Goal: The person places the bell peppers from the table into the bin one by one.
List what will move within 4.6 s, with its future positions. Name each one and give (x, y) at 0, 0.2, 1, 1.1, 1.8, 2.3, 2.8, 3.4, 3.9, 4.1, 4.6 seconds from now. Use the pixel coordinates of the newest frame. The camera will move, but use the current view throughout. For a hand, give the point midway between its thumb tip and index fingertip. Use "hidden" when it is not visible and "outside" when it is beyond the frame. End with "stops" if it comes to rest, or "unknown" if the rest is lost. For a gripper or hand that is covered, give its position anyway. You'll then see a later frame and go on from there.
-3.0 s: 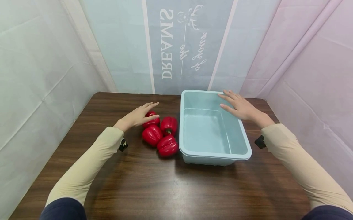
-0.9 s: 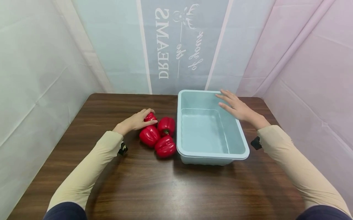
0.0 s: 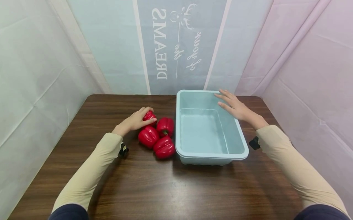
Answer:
red bell pepper: (149, 117) (149, 117) (152, 116) (152, 116) (153, 115) (155, 115) (156, 114) (157, 110) (157, 109) stops
left hand: (156, 117) (156, 116) (159, 113) (159, 112) (160, 111) (161, 112) (162, 110) (163, 106) (163, 105) stops

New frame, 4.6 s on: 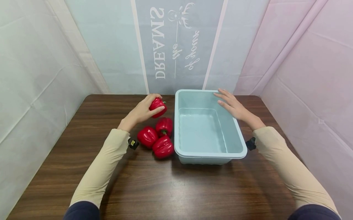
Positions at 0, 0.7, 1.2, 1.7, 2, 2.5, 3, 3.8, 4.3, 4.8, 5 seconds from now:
red bell pepper: (158, 108) (159, 105) (160, 103) (161, 102) (161, 101) (162, 100) (164, 99) (166, 95) (166, 94) (168, 94) (169, 93)
left hand: (164, 104) (165, 101) (166, 99) (167, 98) (168, 97) (169, 96) (170, 94) (172, 91) (173, 90) (175, 89) (176, 89)

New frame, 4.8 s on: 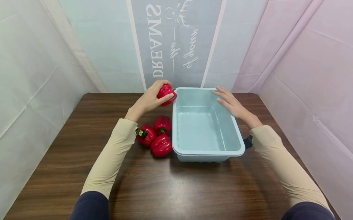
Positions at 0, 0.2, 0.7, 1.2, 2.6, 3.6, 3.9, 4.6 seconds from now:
red bell pepper: (167, 95) (167, 94) (170, 93) (172, 94) (178, 91) (182, 92) (183, 94) (185, 95)
left hand: (173, 90) (174, 90) (176, 89) (179, 89) (185, 86) (190, 88) (192, 89) (193, 91)

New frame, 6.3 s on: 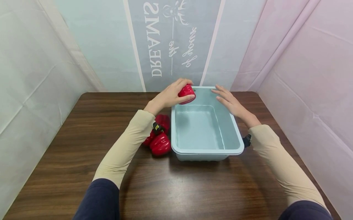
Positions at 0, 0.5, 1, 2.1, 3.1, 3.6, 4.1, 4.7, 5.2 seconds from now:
red bell pepper: (186, 94) (187, 95) (187, 95) (187, 96) (187, 101) (187, 118) stops
left hand: (196, 91) (197, 91) (197, 92) (198, 95) (198, 98) (193, 94) (188, 94) (185, 93) (181, 93)

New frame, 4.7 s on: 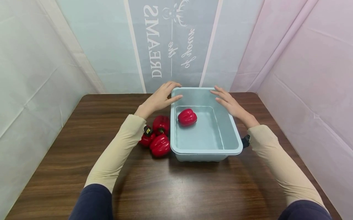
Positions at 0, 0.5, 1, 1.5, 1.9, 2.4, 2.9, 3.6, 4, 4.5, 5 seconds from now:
left hand: (184, 92) (180, 92) (178, 93) (177, 95) (175, 97) (174, 102) (173, 103) (171, 103) (170, 104) (169, 105) (168, 106)

